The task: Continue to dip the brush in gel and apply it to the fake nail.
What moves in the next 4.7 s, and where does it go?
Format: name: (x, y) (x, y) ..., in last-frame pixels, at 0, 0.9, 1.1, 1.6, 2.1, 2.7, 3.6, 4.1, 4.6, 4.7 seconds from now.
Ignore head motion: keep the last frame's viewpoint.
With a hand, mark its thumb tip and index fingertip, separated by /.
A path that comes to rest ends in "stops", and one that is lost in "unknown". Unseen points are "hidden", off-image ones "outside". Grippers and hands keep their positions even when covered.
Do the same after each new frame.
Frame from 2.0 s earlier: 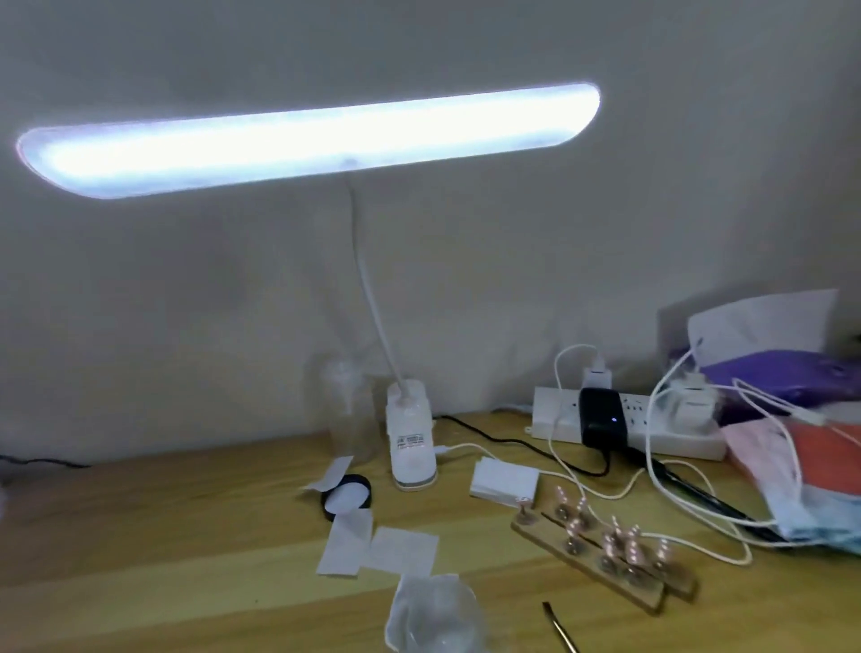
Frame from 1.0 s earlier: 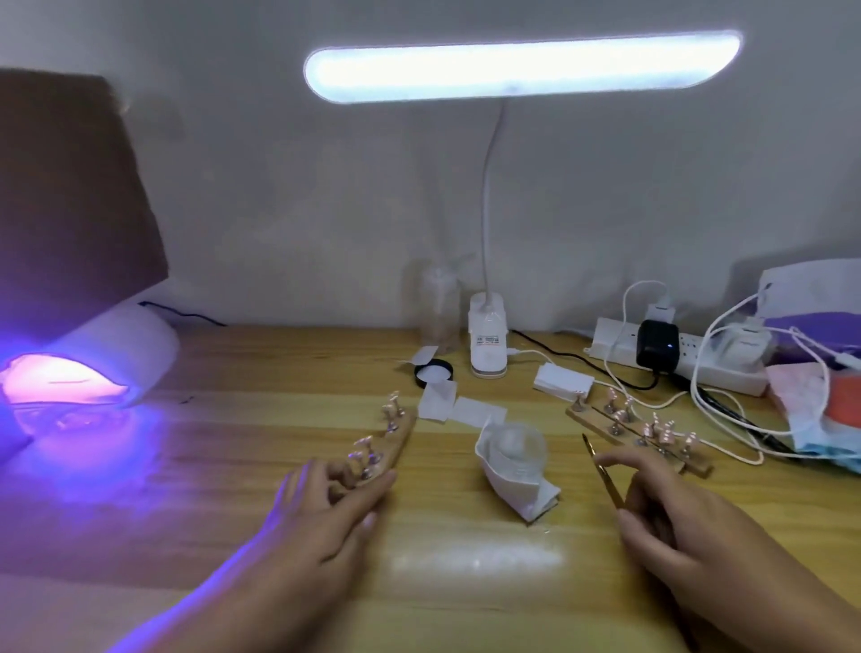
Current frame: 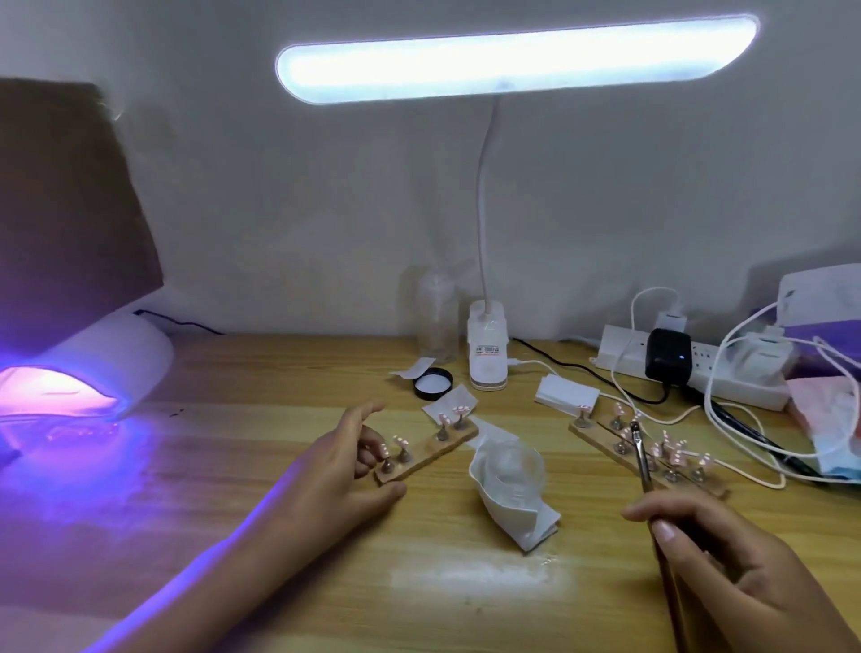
brown-handled nail brush: (659, 539) (676, 549) (673, 549) (668, 548) (667, 548) (668, 546) (771, 509) (802, 523) (753, 516) (751, 514)
cardboard strip with fake nail stands: (426, 452) (492, 652) outside outside outside outside outside outside outside outside
pink dotted fake nail on metal stand: (460, 417) (521, 567) (524, 570) (519, 568) (517, 569) (517, 612) (609, 620) (601, 606) (582, 636) (585, 634)
pink dotted fake nail on metal stand: (443, 427) (507, 597) (509, 598) (505, 595) (504, 599) outside (591, 637) (600, 638) outside outside
left hand: (409, 490)/(392, 408) outside/(471, 541) outside/(494, 635) outside/(478, 645) outside outside outside (578, 601)/(600, 583) (587, 629)/(599, 623) (598, 621)/(601, 617)
right hand: (656, 542)/(617, 513) (677, 533)/(644, 507) (673, 535)/(638, 516) (668, 530)/(632, 508) (666, 531)/(631, 514) (668, 531)/(635, 515) (738, 481)/(759, 462) (767, 478)/(734, 499) (688, 503)/(678, 487) (684, 518)/(676, 482)

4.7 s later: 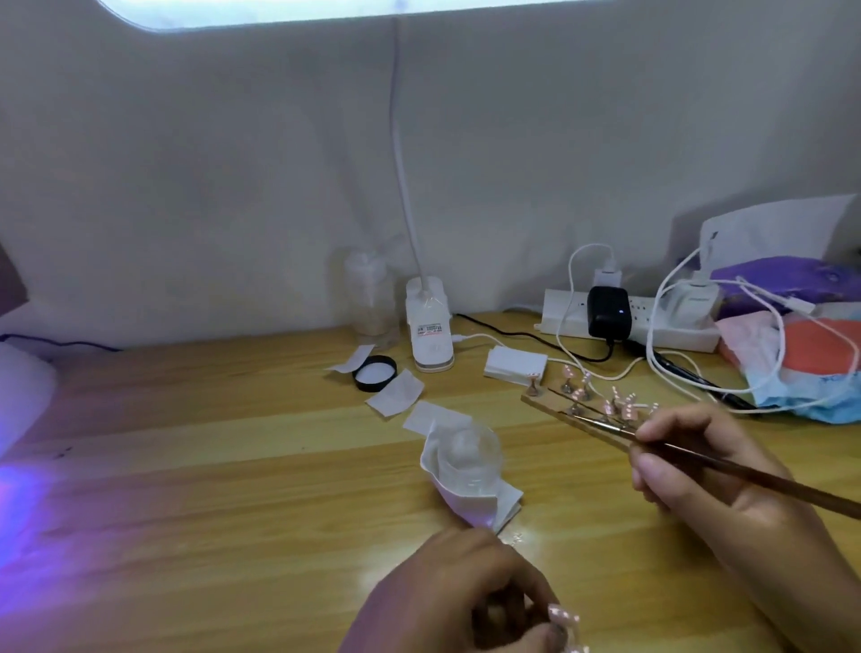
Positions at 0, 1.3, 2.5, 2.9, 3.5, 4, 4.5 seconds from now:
brown-handled nail brush: (710, 460) (695, 425) (618, 467) (592, 475) (595, 478) (634, 418) (638, 453)
cardboard strip with fake nail stands: (568, 645) outside stops
clear gel jar wrapped in tissue: (467, 464) (467, 464) (490, 467) (496, 473) (495, 474) (473, 457) (471, 456)
pink dotted fake nail on metal stand: (561, 621) (395, 461) (449, 466) (454, 463) (449, 459) (420, 434) (424, 433)
left hand: (572, 602)/(575, 595) (400, 450)/(425, 463) (455, 471)/(478, 445) (458, 457)/(478, 439) (454, 468)/(465, 468) (434, 443)/(447, 439) (435, 441)/(445, 434)
right hand: (647, 476)/(634, 439) (679, 449)/(624, 375) (595, 461)/(557, 458) (566, 475)/(534, 473) (575, 483)/(540, 479) (632, 403)/(605, 420) (615, 460)/(586, 459)

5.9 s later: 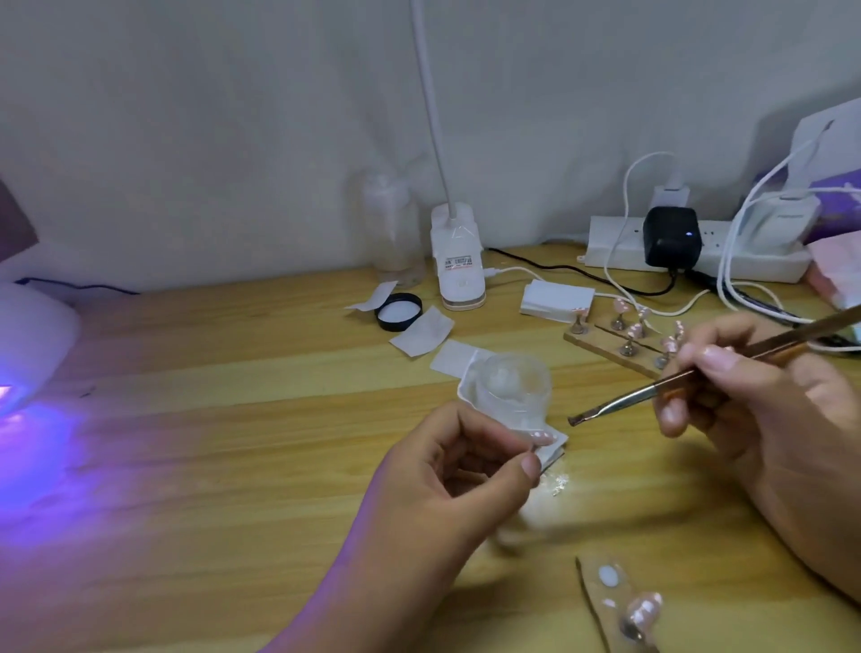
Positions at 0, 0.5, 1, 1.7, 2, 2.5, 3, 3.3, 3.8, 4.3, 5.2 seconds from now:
brown-handled nail brush: (720, 366) (727, 375) (739, 386) (729, 389) (734, 372) (722, 383) (738, 379) (733, 387) (730, 377) (735, 370) (719, 392)
pink dotted fake nail on metal stand: (538, 442) (552, 457) (552, 451) (541, 447) (542, 447) (548, 450) (557, 450) (555, 458) (560, 461) (552, 441) (554, 456)
left hand: (544, 472)/(533, 460) (550, 473)/(555, 465) (555, 473)/(553, 468) (551, 476)/(555, 466) (551, 468)/(555, 460) (544, 471)/(562, 464) (547, 465)/(566, 458) (545, 468)/(561, 465) (550, 470)/(562, 471) (550, 455)/(553, 456) (547, 466)/(572, 464)
right hand: (699, 358)/(682, 364) (701, 380)/(680, 388) (696, 393)/(671, 399) (677, 394)/(665, 400) (686, 370)/(661, 376) (690, 374)/(657, 393) (699, 372)/(685, 392) (692, 384)/(684, 405) (684, 370)/(674, 391) (692, 364)/(672, 380) (685, 386)/(665, 402)

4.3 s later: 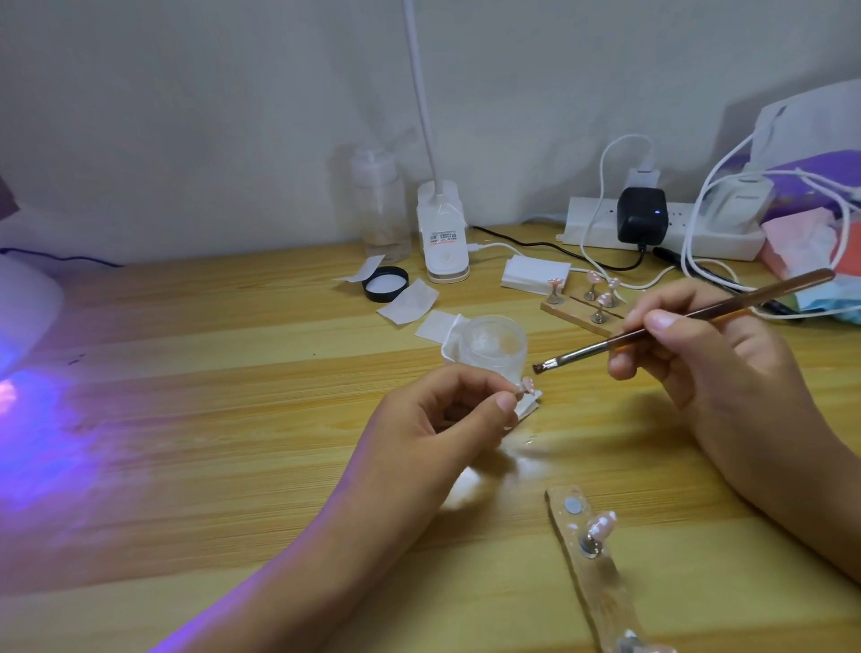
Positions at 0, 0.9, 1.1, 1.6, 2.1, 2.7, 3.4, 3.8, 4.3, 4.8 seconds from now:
brown-handled nail brush: (683, 320) (667, 337) (662, 331) (677, 308) (662, 320) (663, 322) (678, 299) (660, 322) stops
pink dotted fake nail on metal stand: (525, 388) (526, 398) (526, 399) (532, 397) (534, 408) (535, 411) (525, 390) (525, 396) stops
left hand: (523, 399)/(526, 401) (520, 409)/(542, 405) (515, 408)/(538, 414) (521, 411)/(536, 400) (523, 412)/(535, 413) (524, 417)/(537, 418) (514, 403)/(530, 403) (520, 408)/(537, 403) (518, 409)/(538, 406) (523, 412)/(537, 411)
right hand: (648, 318)/(630, 330) (640, 334)/(622, 347) (627, 327)/(619, 342) (662, 301)/(626, 313) (631, 330)/(625, 339) (635, 338)/(627, 337) (637, 309)/(629, 311) (619, 337)/(609, 338) (614, 330)/(609, 337) (623, 332)/(611, 333)

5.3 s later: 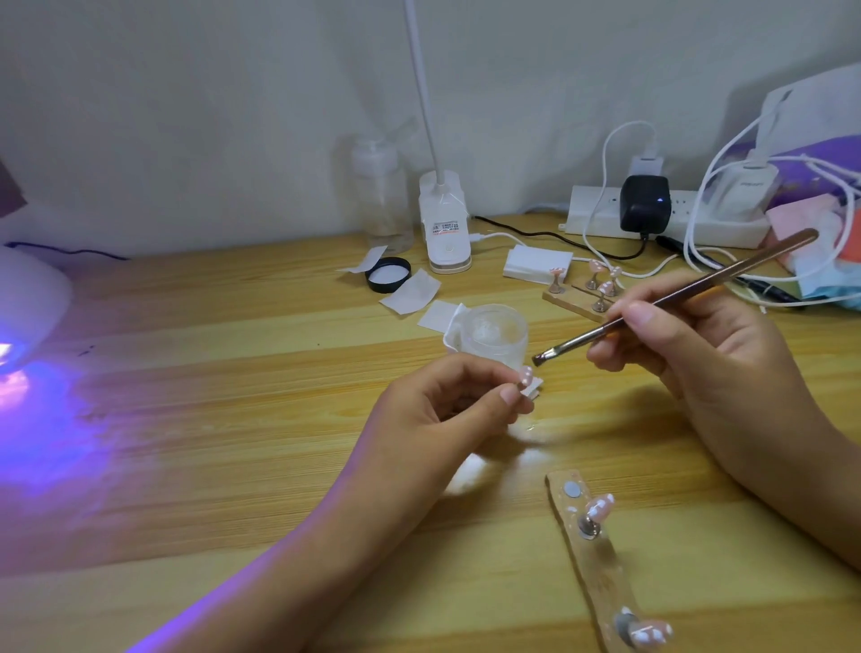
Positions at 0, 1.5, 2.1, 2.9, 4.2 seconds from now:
brown-handled nail brush: (675, 296) (680, 292) (679, 293) (683, 301) (642, 355)
clear gel jar wrapped in tissue: (490, 337) (490, 337) (490, 337) (490, 337) (527, 360)
pink dotted fake nail on metal stand: (525, 377) (581, 471) stops
pink dotted fake nail on metal stand: (596, 514) (596, 514) (603, 508) (422, 317) (483, 333)
left hand: (524, 392)/(532, 387) (589, 478)/(577, 463) (607, 520)/(608, 488) (432, 317)/(462, 332) (481, 341)/(510, 366)
right hand: (625, 307)/(620, 312) (637, 303)/(621, 300) (627, 304)/(615, 301) (639, 305)/(623, 280) (586, 358)/(572, 363)

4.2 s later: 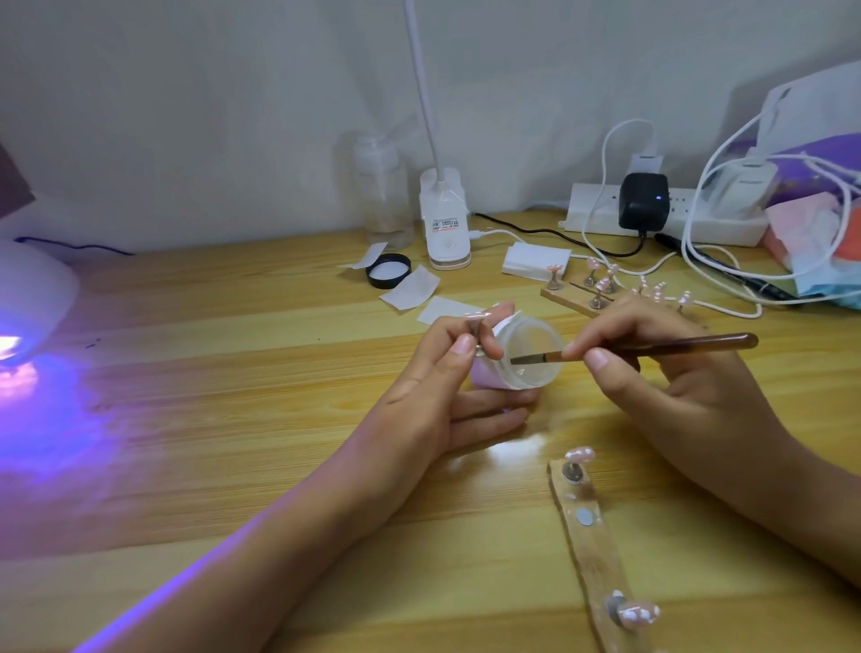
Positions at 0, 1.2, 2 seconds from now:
brown-handled nail brush: (634, 350) (671, 339) (676, 294)
clear gel jar wrapped in tissue: (521, 354) (489, 338) (487, 335)
pink dotted fake nail on metal stand: (478, 327) (433, 311) (470, 354)
left hand: (476, 336)/(504, 360) (455, 320)/(466, 335) (490, 366)/(498, 368)
right hand: (579, 353)/(566, 358) (626, 351)/(603, 360) (663, 295)/(625, 298)

